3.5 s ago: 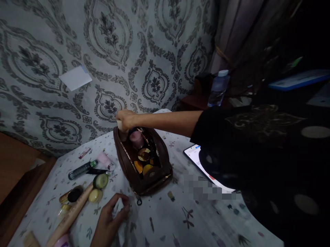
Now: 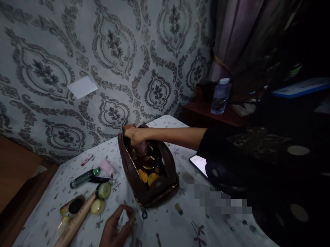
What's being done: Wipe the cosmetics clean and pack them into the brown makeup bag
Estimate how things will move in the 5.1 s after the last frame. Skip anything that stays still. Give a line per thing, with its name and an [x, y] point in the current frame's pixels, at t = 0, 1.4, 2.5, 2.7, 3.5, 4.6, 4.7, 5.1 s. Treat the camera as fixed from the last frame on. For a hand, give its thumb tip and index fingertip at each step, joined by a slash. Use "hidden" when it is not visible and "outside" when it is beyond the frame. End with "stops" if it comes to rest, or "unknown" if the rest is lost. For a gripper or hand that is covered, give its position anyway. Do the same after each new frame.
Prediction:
white wipe: [123, 220] [124, 220] [123, 220] [124, 219] [123, 234] outside outside outside
left hand: [134, 216]/[132, 219] [135, 215]/[133, 219] [135, 216]/[133, 219] [134, 215]/[133, 218] [127, 238]/[129, 232] outside outside outside
right hand: [132, 147]/[128, 141] [134, 138]/[128, 138] [136, 138]/[131, 139] [134, 139]/[131, 139] [89, 209]/[109, 207] outside outside outside

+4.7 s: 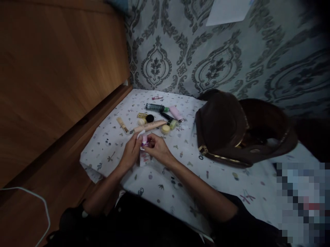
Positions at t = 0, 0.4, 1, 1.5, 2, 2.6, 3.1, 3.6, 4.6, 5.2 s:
white wipe: [140, 136] [153, 156] [146, 140] [161, 155] [148, 160] [154, 151] [158, 150] [158, 149] [155, 146] [159, 145]
pink and white tube with purple label: [144, 150] [165, 149] [178, 163] [172, 163] [169, 161] [173, 157] [182, 167] [189, 161] [177, 158] [181, 162]
left hand: [142, 135]/[147, 136] [161, 162]/[161, 159] [148, 143]/[152, 135] [165, 146]/[157, 156] [160, 138]/[156, 150] [161, 152]/[157, 150] [162, 159]/[170, 149] [160, 153]/[163, 145] [167, 147]/[162, 144] [163, 145]/[165, 136]
right hand: [141, 146]/[143, 142] [157, 145]/[159, 140] [164, 152]/[162, 155] [156, 164]/[156, 160] [157, 164]/[157, 156] [158, 158]/[159, 151] [165, 152]/[163, 149] [172, 147]/[165, 153] [164, 153]/[162, 140] [169, 147]/[161, 144]

